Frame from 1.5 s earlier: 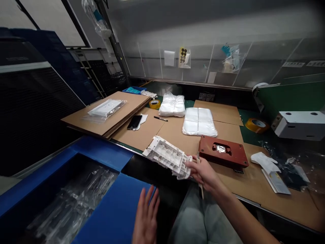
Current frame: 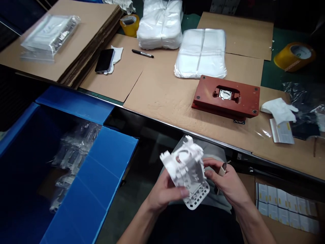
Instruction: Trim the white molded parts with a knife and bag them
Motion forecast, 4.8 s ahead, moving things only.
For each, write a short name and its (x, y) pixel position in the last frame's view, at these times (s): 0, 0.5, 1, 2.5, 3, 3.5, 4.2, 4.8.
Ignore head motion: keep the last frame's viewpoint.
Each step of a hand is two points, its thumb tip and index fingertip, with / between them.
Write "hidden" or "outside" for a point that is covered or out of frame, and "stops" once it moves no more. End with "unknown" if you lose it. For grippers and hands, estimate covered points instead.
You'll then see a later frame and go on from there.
white molded plastic housing: (187, 172) (194, 194) (198, 189) hidden hidden (138, 161) (175, 173) (178, 179)
cream-handled utility knife: (223, 169) (222, 171) (222, 170) (213, 180) (223, 181) (206, 158) (203, 165) (189, 174)
left hand: (189, 188)/(193, 160) (196, 211)/(201, 177) (194, 208)/(201, 174) unknown
right hand: (203, 171)/(201, 167) (202, 177)/(199, 169) (203, 178)/(197, 170) (219, 194)/(197, 177) (218, 191)/(197, 175) (214, 168)/(208, 164) (202, 182)/(178, 188) (189, 243)/(168, 218)

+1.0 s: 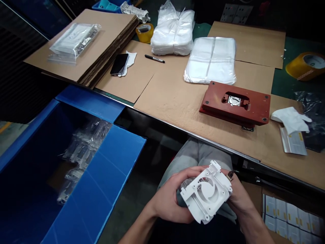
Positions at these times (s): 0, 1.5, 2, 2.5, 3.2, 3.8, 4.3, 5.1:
white molded plastic housing: (206, 192) hidden hidden (151, 159) (184, 174) (187, 180) (181, 171) (156, 168)
cream-handled utility knife: (230, 176) (222, 184) (233, 186) (215, 162) (214, 168) (199, 176) (206, 168) (224, 164)
right hand: (210, 183)/(204, 174) (228, 199)/(206, 180) (228, 195)/(207, 178) (223, 172)/(216, 168) (212, 184)/(189, 188) (199, 243)/(178, 216) (200, 198)/(184, 190) (210, 159)/(220, 170)

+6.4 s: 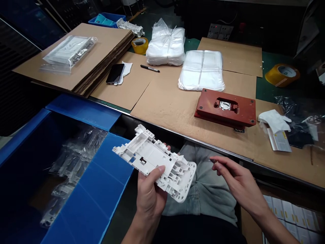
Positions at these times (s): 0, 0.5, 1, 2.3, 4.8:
white molded plastic housing: (155, 163) (144, 166) (142, 166) (142, 166) (191, 207)
cream-handled utility knife: (212, 161) (201, 169) (200, 175) (198, 182) (217, 165)
left hand: (162, 163)/(149, 145) (163, 170)/(136, 150) (165, 169)/(137, 149) (164, 170)/(138, 151) (173, 175)/(201, 180)
right hand: (216, 165)/(210, 159) (194, 187)/(196, 159) (195, 185)/(195, 162) (190, 196)/(194, 172) (206, 172)/(204, 167)

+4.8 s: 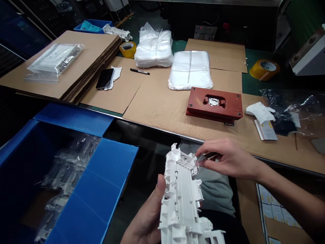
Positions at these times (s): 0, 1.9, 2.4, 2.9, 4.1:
white molded plastic housing: (184, 200) (205, 178) (208, 188) (198, 181) (197, 196)
cream-handled utility knife: (207, 158) hidden (283, 198) hidden (218, 182)
gray metal block with yellow strips: hidden hidden (256, 185) (205, 173) (197, 185)
left hand: (164, 171)/(193, 174) (195, 163)/(212, 168) (198, 168)/(208, 165) (194, 171)/(195, 159) (187, 177)/(194, 171)

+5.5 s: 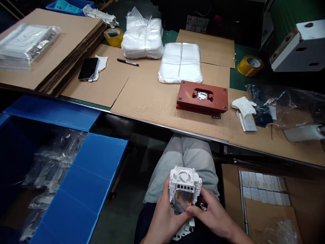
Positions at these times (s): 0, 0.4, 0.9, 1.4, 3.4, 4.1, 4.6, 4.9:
white molded plastic housing: (184, 200) (184, 199) (184, 200) (185, 201) hidden (191, 168) (187, 167) (188, 168)
cream-handled utility knife: hidden hidden hidden hidden (224, 130) (215, 157) (218, 156) (214, 157)
gray metal block with yellow strips: (183, 201) (183, 199) (183, 199) (185, 199) hidden (187, 167) (181, 165) (185, 172)
small black square fan plate: (216, 117) (216, 117) (216, 117) (216, 117) (216, 117) (201, 150) (195, 149) hidden
left hand: (193, 206)/(175, 177) (192, 206)/(177, 178) (193, 208)/(179, 182) (193, 210)/(180, 181) unknown
right hand: (188, 207)/(184, 187) (187, 204)/(183, 185) (186, 206)/(182, 186) (188, 207)/(185, 183) (217, 129)/(211, 127) (204, 151)/(198, 145) (204, 150)/(194, 148) (197, 152)/(195, 149)

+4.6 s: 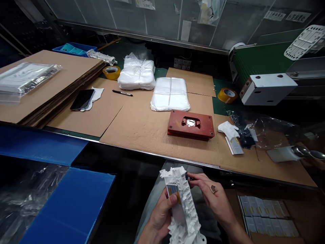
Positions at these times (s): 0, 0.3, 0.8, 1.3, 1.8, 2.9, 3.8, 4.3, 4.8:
white molded plastic housing: (182, 205) (183, 207) (184, 211) (177, 203) (172, 200) (174, 192) (169, 201) (170, 203) (170, 204)
cream-handled utility knife: (212, 189) (209, 190) (211, 192) (234, 192) (206, 217) (197, 198) (204, 201) stops
gray metal block with yellow strips: (176, 203) (180, 212) (183, 219) (178, 200) (172, 189) hidden hidden hidden hidden
small black square fan plate: (190, 180) hidden hidden hidden (170, 201) (175, 213) (173, 201) stops
left hand: (177, 196)/(181, 184) (183, 209)/(184, 189) (191, 237)/(192, 194) (185, 195)/(178, 181) (179, 190)/(173, 178) (174, 201)/(169, 196) (167, 200)/(165, 199) (169, 201)/(166, 203) (170, 201)/(167, 203)
right hand: (198, 182)/(188, 180) (192, 184)/(189, 181) (193, 189)/(188, 185) (212, 178)/(207, 172) (185, 206)/(180, 202) (180, 204)/(182, 208) (183, 203)/(186, 213) (181, 201)/(185, 212) (180, 201)/(186, 213)

